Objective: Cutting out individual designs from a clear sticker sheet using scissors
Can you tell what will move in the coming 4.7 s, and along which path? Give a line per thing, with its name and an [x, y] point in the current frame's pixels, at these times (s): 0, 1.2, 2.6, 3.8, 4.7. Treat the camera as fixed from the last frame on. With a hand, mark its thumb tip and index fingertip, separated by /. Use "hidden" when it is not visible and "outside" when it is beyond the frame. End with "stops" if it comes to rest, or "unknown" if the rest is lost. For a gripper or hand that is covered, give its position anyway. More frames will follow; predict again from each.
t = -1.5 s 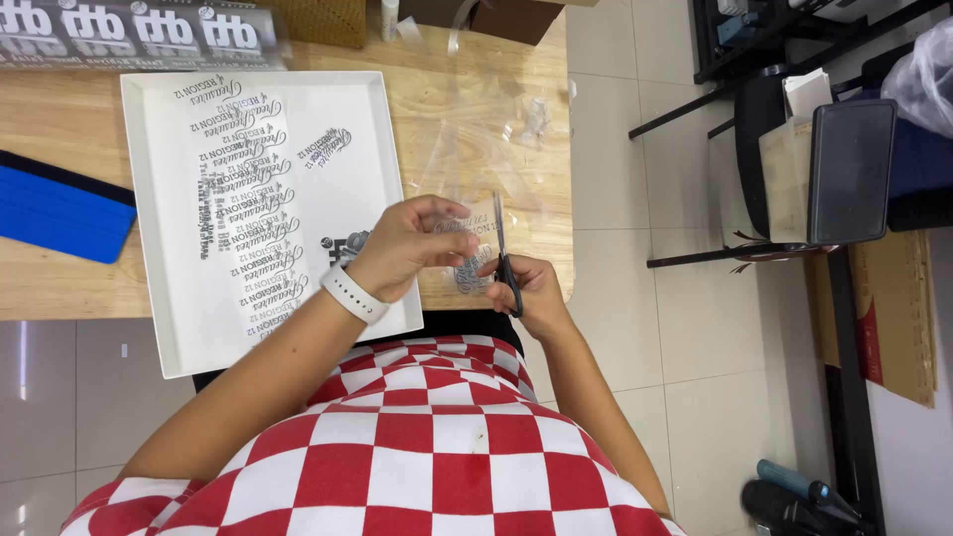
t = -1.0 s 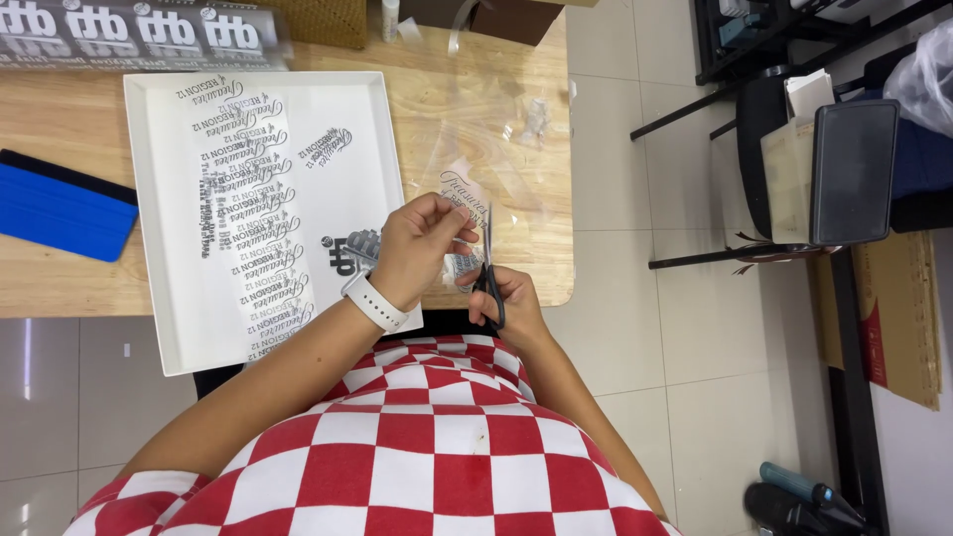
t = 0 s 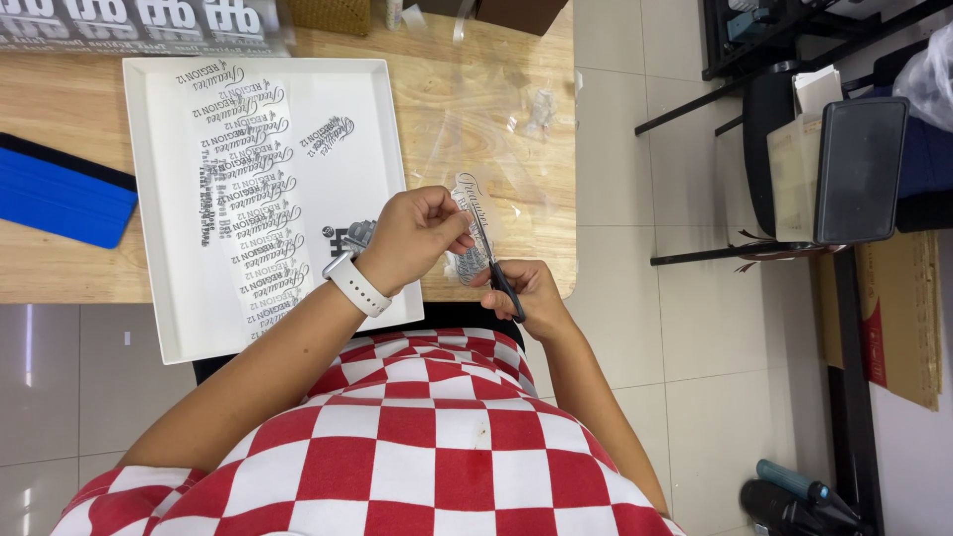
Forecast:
clear sticker piece with black lettering: [471, 205] [465, 228] [463, 220] [462, 209] [459, 207]
left hand: [467, 219]/[465, 225] [476, 234]/[477, 224] [455, 208]/[449, 193] [457, 208]/[454, 195] [450, 206]/[450, 185]
right hand: [475, 301]/[476, 282] [498, 265]/[472, 271] [473, 292]/[461, 286] [460, 297]/[456, 285] [482, 277]/[452, 292]

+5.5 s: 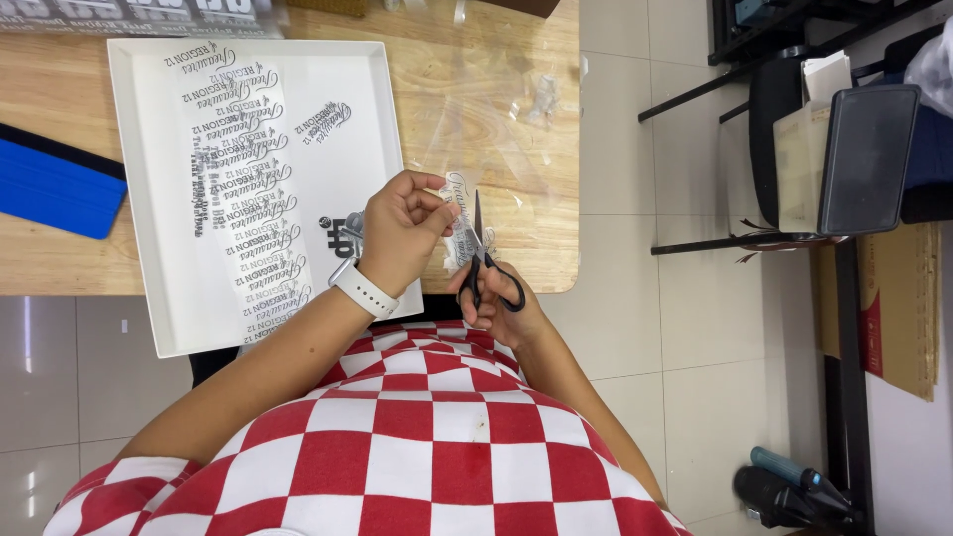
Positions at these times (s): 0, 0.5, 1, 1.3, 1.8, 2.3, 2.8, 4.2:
black-handled scissors: [481, 255] [487, 268] [472, 303] [513, 294] [513, 283] [492, 260] stops
clear sticker piece with black lettering: [454, 204] [455, 208] [469, 211] [466, 201] [465, 200] [474, 216] stops
left hand: [453, 210]/[446, 188] [453, 211]/[442, 191] [468, 219]/[457, 199] [460, 209]/[451, 189] [458, 208]/[450, 190] [470, 222]/[464, 206] [467, 225]/[464, 203] [463, 200]/[468, 188]
right hand: [491, 266]/[452, 284] [494, 284]/[459, 298] [443, 337]/[469, 286] [511, 332]/[483, 308] [518, 319]/[488, 306] [484, 284]/[467, 277] [484, 283]/[470, 280] [466, 291]/[466, 280]

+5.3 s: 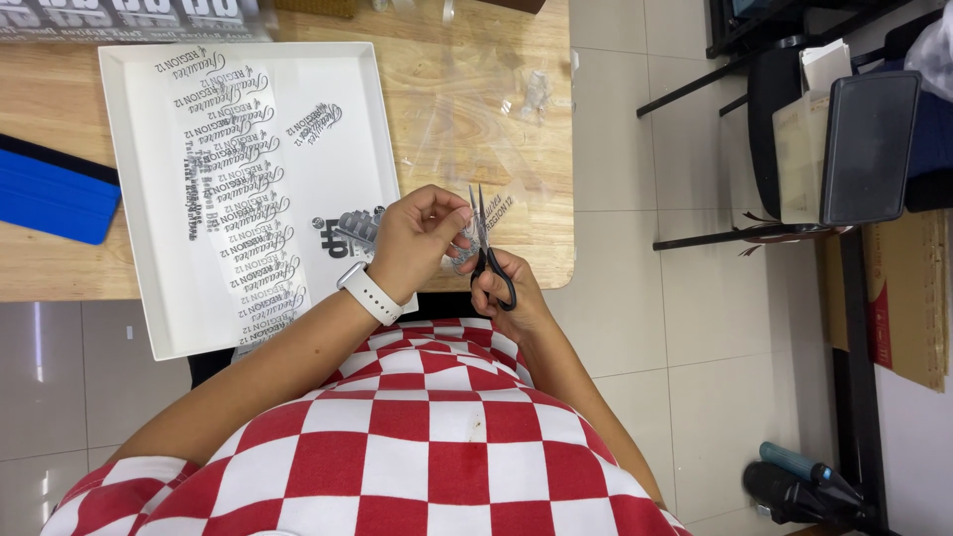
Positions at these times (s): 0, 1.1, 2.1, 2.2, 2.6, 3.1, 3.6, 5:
black-handled scissors: [485, 252] [485, 252] [483, 254] [483, 254] [480, 255] [484, 226] [494, 224] [496, 239]
clear sticker piece with black lettering: [488, 217] [481, 193] [483, 200] [486, 207] [477, 218] [475, 187] [491, 205] [477, 206]
left hand: [466, 215]/[468, 207] [459, 221]/[461, 220] [456, 217]/[456, 216] [452, 215]/[454, 214] [450, 201]/[454, 200] [464, 177]/[462, 172] [484, 181]/[481, 179] [479, 196]/[481, 168]
right hand: [477, 270]/[464, 267] [482, 270]/[465, 273] [464, 274]/[463, 271] [463, 278]/[464, 271] [458, 284]/[463, 273] [460, 241]/[467, 241] [468, 252]/[471, 232] [475, 269]/[474, 249]

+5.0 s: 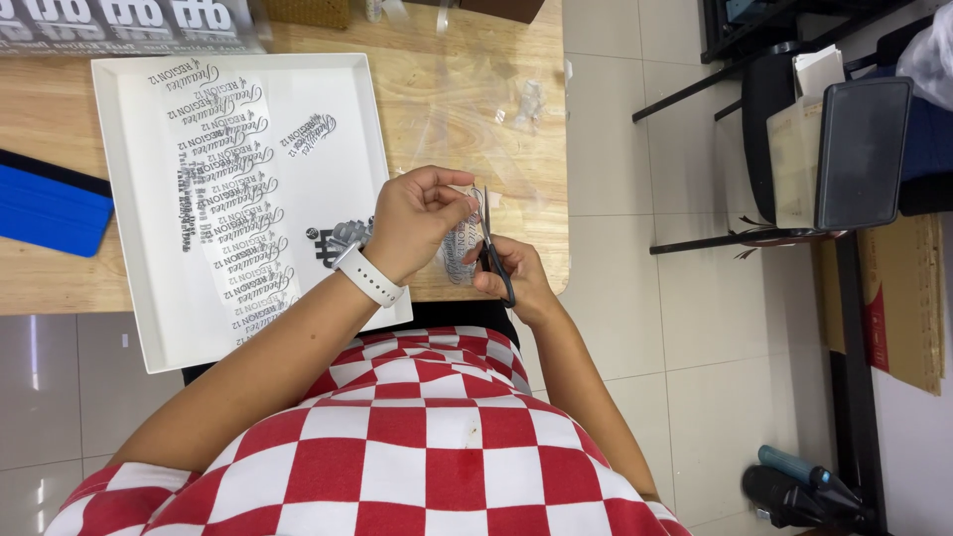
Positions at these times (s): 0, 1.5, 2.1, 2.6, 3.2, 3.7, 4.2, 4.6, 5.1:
black-handled scissors: [490, 249] [486, 246] [492, 247] [510, 246] [506, 249] [541, 220] stops
clear sticker piece with black lettering: [471, 217] [466, 210] [468, 199] [471, 203] [471, 214] [382, 165] [315, 125] [308, 134] [308, 134]
left hand: [472, 207]/[475, 179] [468, 197]/[472, 179] [467, 192]/[464, 160] [472, 207]/[479, 173] [476, 219]/[484, 177] [384, 173]/[386, 152] [316, 131]/[310, 105] [448, 279]/[449, 223] [445, 267]/[458, 230]
right hand: [469, 279]/[469, 259] [464, 273]/[466, 261] [469, 274]/[473, 261] [497, 272]/[494, 259] [487, 281]/[490, 262] [515, 229]/[515, 228] stops

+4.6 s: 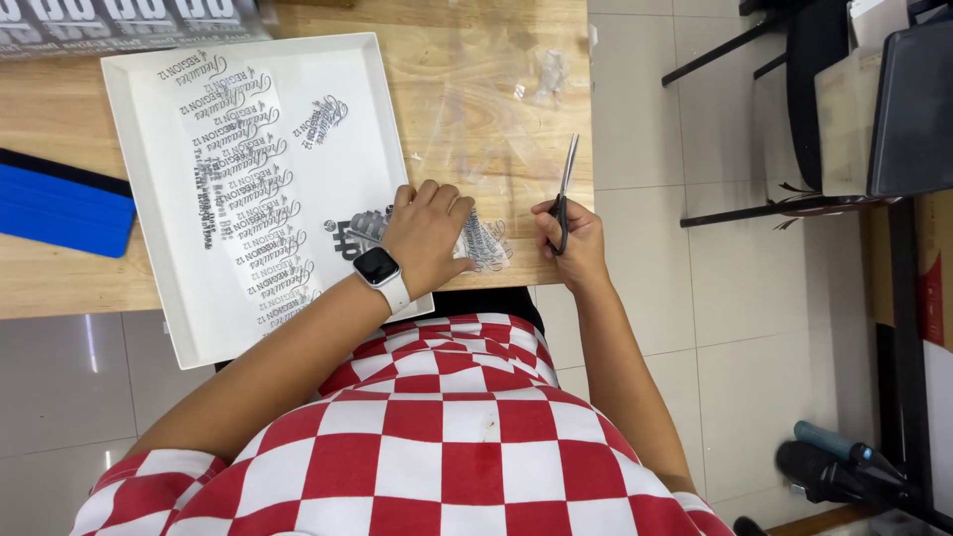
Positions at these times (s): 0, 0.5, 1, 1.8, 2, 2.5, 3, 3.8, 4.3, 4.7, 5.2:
black-handled scissors: [561, 199] [561, 197] [537, 214] [503, 229] [502, 250] [498, 244] [502, 222] [500, 220] [496, 243] stops
clear sticker piece with black lettering: [479, 240] [480, 240] [461, 186] [480, 193] [459, 181] [455, 167] [466, 183] [463, 182] [473, 175] stops
left hand: [470, 265]/[469, 206] [467, 252]/[479, 213] [465, 187]/[461, 169] [476, 183]/[469, 177] [461, 172]/[450, 167] [452, 166]/[440, 173] [473, 182]/[462, 186] [474, 183]/[462, 184] [466, 184]/[456, 152] [471, 189]/[460, 161] [467, 189]/[461, 165]
right hand: [534, 211]/[535, 208] [533, 210]/[535, 206] [507, 232]/[512, 224] [477, 259]/[472, 239] [478, 281]/[471, 257] [476, 278]/[463, 249] [473, 247]/[469, 231] [465, 249]/[472, 237] [478, 281]/[476, 258] stops

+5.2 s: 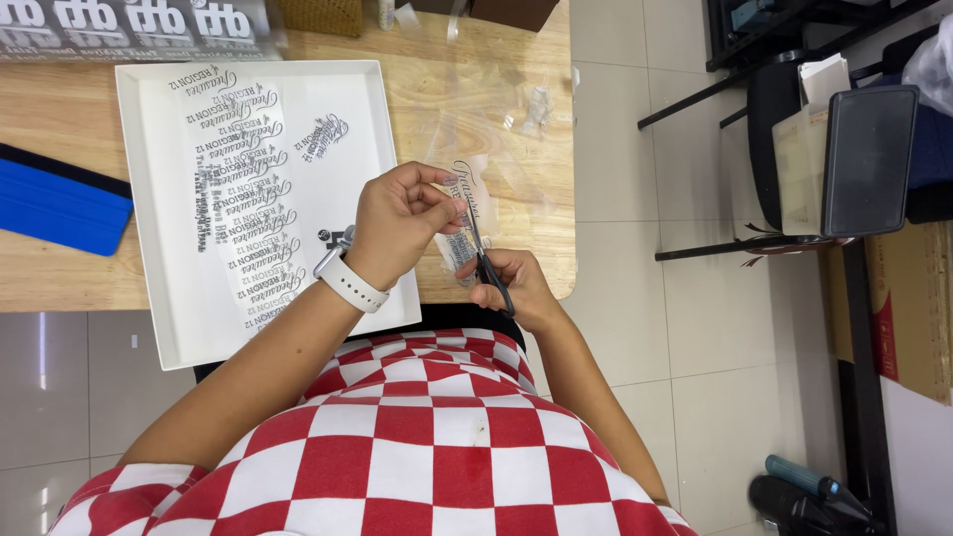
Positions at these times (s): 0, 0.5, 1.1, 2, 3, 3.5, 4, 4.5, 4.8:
clear sticker piece with black lettering: [468, 194] [467, 196] [469, 211] [470, 226] [451, 191] [464, 210] stops
left hand: [459, 206]/[454, 184] [458, 208]/[451, 188] [457, 203]/[457, 191] [471, 231]/[476, 214] [450, 202]/[443, 175] [460, 215]/[448, 175] [460, 213]/[447, 179] [456, 206]/[455, 190] [454, 204]/[456, 185]
right hand: [467, 295]/[466, 274] [467, 297]/[463, 277] [477, 293]/[465, 281] [482, 271]/[469, 266] [468, 285]/[462, 275] [464, 291]/[462, 277] stops

